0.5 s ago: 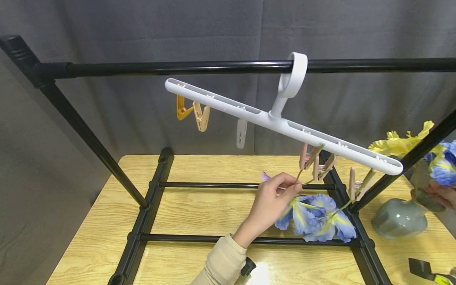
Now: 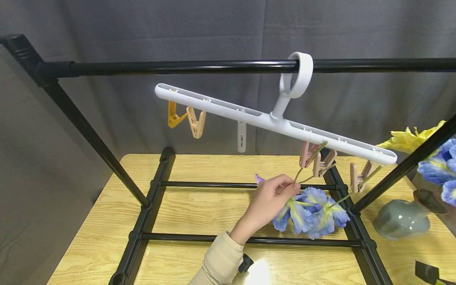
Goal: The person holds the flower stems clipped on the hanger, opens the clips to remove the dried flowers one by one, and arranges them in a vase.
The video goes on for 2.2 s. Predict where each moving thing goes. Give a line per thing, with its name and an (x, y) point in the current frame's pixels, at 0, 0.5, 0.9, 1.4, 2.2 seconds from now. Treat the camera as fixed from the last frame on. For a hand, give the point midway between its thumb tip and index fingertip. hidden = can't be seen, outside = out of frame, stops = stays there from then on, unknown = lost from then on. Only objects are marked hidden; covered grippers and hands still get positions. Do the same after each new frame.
blue iris flower: (294, 211) (292, 212) (292, 214) (296, 221) hidden

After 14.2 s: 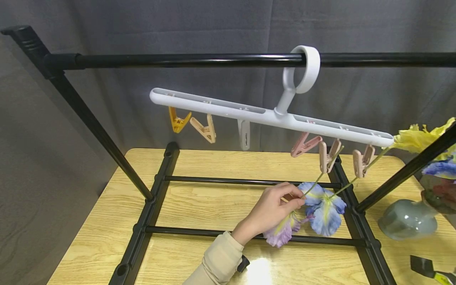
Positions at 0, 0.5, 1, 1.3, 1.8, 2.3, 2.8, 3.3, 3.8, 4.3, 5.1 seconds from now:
purple iris flower: (285, 227) (285, 226) (285, 230) (287, 232) (290, 236) (292, 238) (293, 239) (289, 237) (283, 239) (278, 242) (266, 235)
left hand: (302, 197) (301, 197) (302, 199) (304, 201) (306, 204) (308, 206) (308, 206) (307, 208) (302, 211) (302, 214) (292, 200)

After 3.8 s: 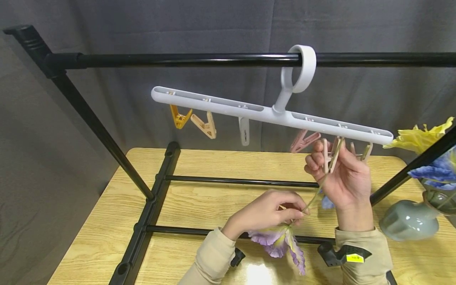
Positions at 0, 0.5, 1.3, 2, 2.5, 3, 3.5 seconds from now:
purple iris flower: (283, 239) (278, 241) (266, 235) (254, 233) (248, 237) (263, 243) (399, 120)
left hand: (302, 211) (302, 214) (292, 199) (287, 193) (285, 191) (262, 162) (256, 155)
right hand: (330, 144) (320, 140) (335, 137) (309, 161) (308, 166) (308, 164) (335, 152)

